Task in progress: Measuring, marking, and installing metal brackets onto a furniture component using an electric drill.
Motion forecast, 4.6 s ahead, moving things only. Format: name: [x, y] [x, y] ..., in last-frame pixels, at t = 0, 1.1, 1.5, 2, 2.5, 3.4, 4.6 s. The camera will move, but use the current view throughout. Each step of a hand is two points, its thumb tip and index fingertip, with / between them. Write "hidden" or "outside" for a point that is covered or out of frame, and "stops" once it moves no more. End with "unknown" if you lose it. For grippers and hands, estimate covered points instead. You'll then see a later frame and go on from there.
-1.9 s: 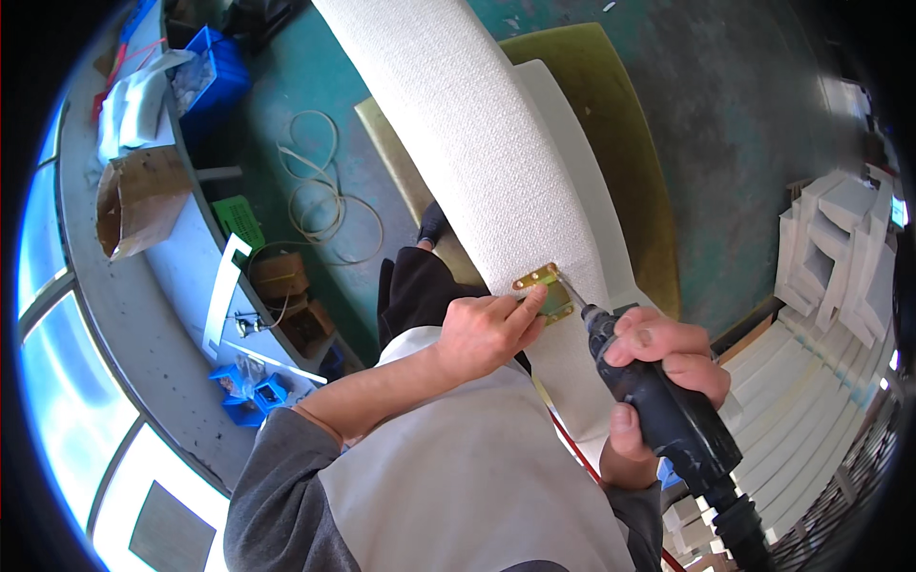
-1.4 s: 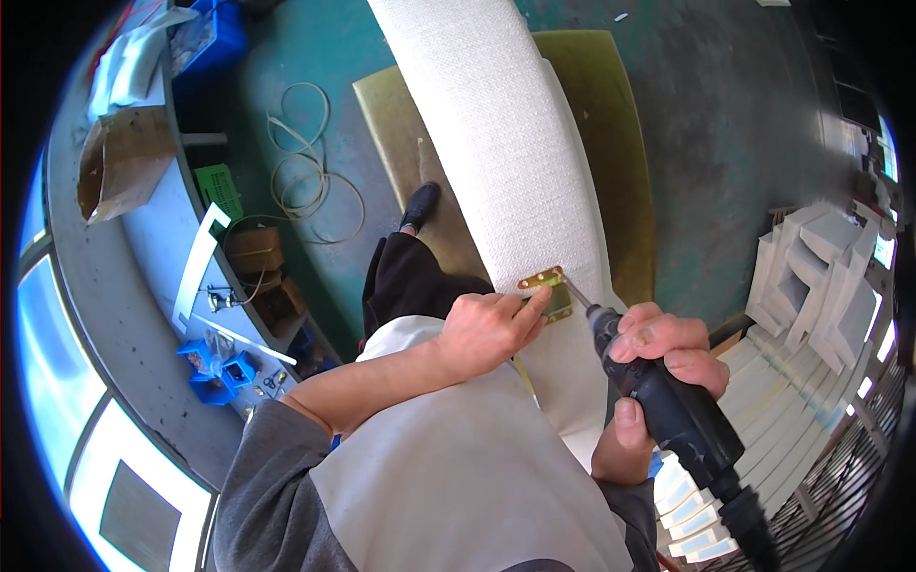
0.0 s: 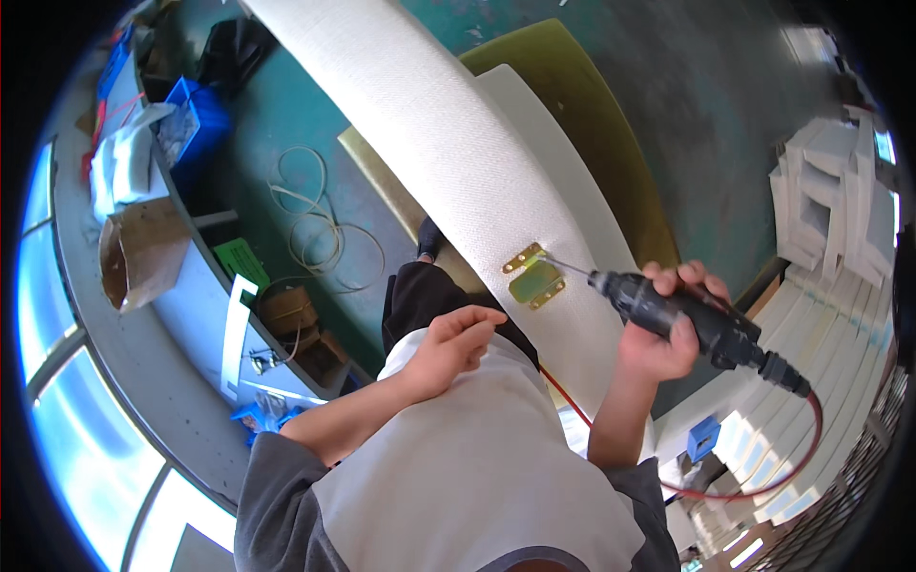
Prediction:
black power drill with red hose: [678, 313] [678, 405] [672, 412] [674, 412] [675, 430] [667, 419] [664, 402]
left hand: [495, 335]/[506, 321] [525, 317]/[533, 321] [541, 325]/[528, 330] [550, 319]/[554, 335] [543, 329]/[545, 345] [550, 312]/[558, 334] [563, 306]/[580, 316]
right hand: [682, 327]/[715, 284] [682, 421]/[707, 384] [686, 426]/[711, 396] [690, 425]/[711, 390] [674, 452]/[713, 412] [657, 446]/[703, 411] [623, 421]/[692, 392]

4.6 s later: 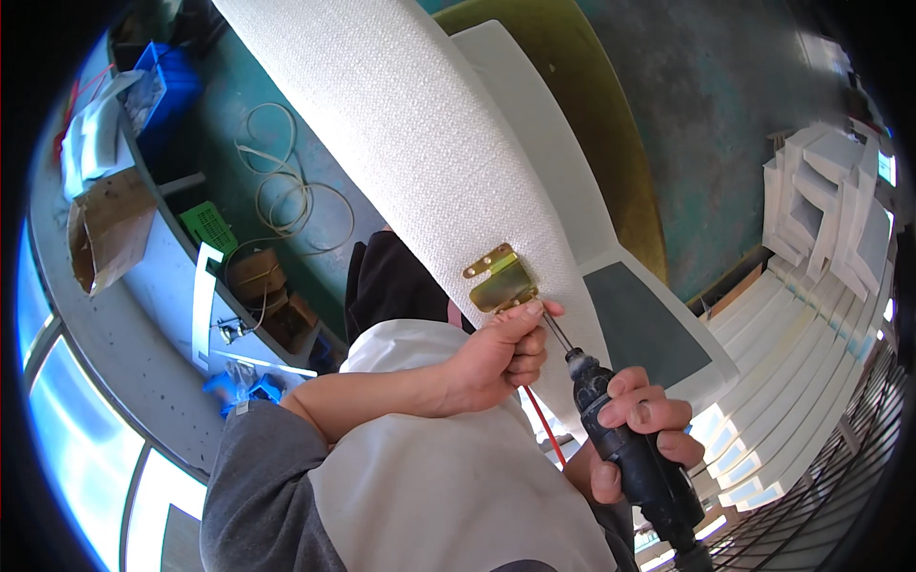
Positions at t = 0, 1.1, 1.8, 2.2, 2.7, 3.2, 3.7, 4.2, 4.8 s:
black power drill with red hose: [638, 450] [660, 413] [655, 415] [655, 430] [621, 484] [602, 460] [572, 456] [550, 454] [637, 452]
left hand: [537, 305]/[556, 317] [524, 368]/[529, 379] [508, 307]/[521, 311] [509, 320]/[520, 329] [495, 301]/[516, 320] [498, 282]/[527, 293] [481, 358]/[496, 359] [486, 360]/[494, 364] [465, 303]/[472, 296]
right hand: [590, 460]/[671, 449] [602, 425]/[672, 384] [663, 427]/[691, 394] [662, 447]/[699, 405] [594, 498]/[672, 478] [553, 470]/[640, 444] [512, 443]/[565, 422] [492, 439]/[530, 414] [611, 465]/[670, 429]

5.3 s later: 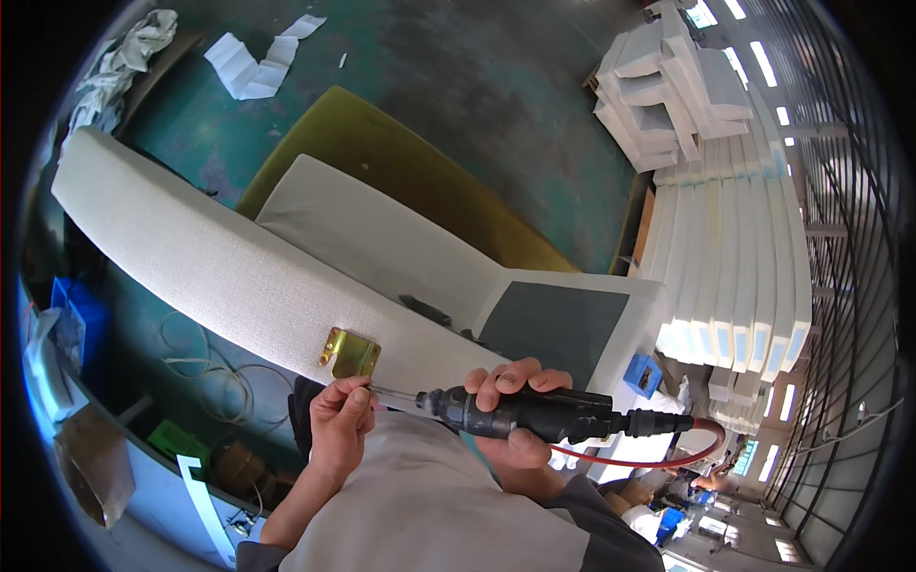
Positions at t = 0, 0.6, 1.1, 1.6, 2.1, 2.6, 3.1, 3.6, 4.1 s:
black power drill with red hose: [532, 413] [528, 421] [505, 450] [471, 459] [463, 455] [443, 449] [465, 420] [550, 411] [550, 410]
left hand: [360, 390]/[367, 387] [376, 396]/[388, 402] [385, 383]/[405, 383] [387, 382]/[401, 381] [393, 391]/[416, 401] [395, 415]/[409, 429] [388, 441]/[397, 425] [387, 444]/[395, 440] [400, 414]/[404, 408]
right hand: [517, 440]/[543, 386] [535, 448]/[562, 384] [489, 475]/[533, 428] [451, 481]/[471, 446] [446, 485]/[452, 452] [424, 473]/[419, 435] [435, 445]/[448, 393] [553, 428]/[575, 376] [557, 422]/[570, 371]

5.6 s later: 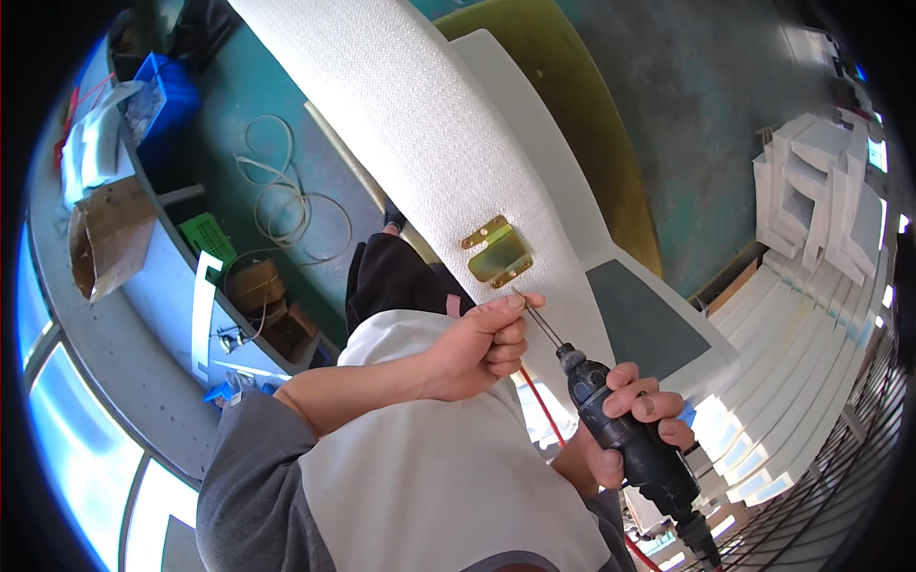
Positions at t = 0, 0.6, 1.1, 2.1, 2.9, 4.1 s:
black power drill with red hose: [630, 432] [616, 424] [602, 398] [640, 410] [638, 399] [605, 390]
left hand: [518, 299]/[534, 309] [518, 314]/[532, 327] [428, 312]/[439, 316] [471, 321]/[491, 309] [460, 357]/[485, 361] [501, 255]/[520, 253]
right hand: [607, 456]/[676, 431] [564, 430]/[624, 406] [547, 398]/[602, 362] [635, 420]/[664, 388] [633, 415]/[656, 374] [553, 409]/[641, 382]

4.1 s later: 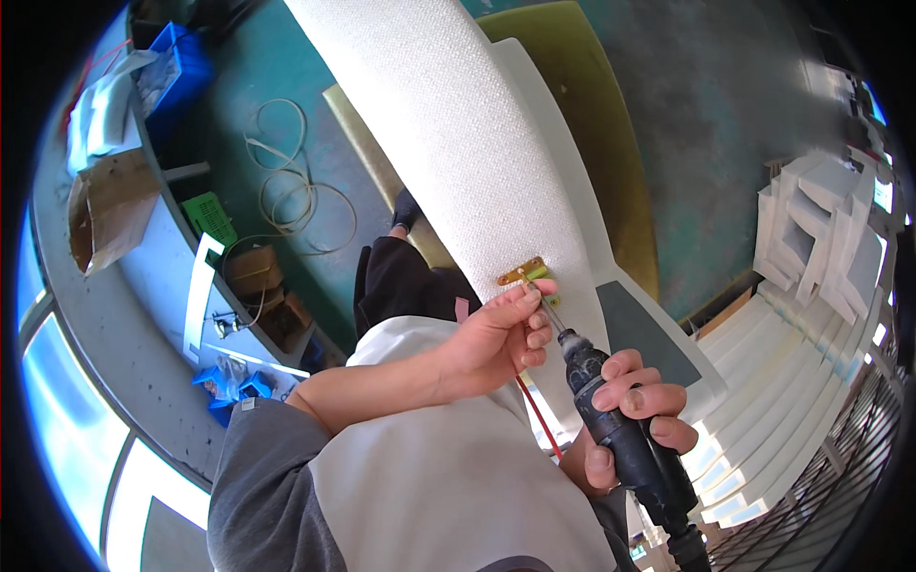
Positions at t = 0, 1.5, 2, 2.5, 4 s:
black power drill with red hose: [630, 436] [628, 397] [620, 492] [552, 527] [323, 355]
small blue bin of screws: [665, 445] [665, 445] [665, 445] [665, 445] [363, 424]
left hand: [534, 292]/[551, 290] [529, 286]/[541, 304] [526, 421]/[540, 423] [644, 427]/[658, 397] [381, 424]/[379, 422]
right hand: [581, 447]/[662, 434] [555, 397]/[630, 349] [614, 520]/[650, 494] [551, 538]/[566, 527] [313, 355]/[324, 347]

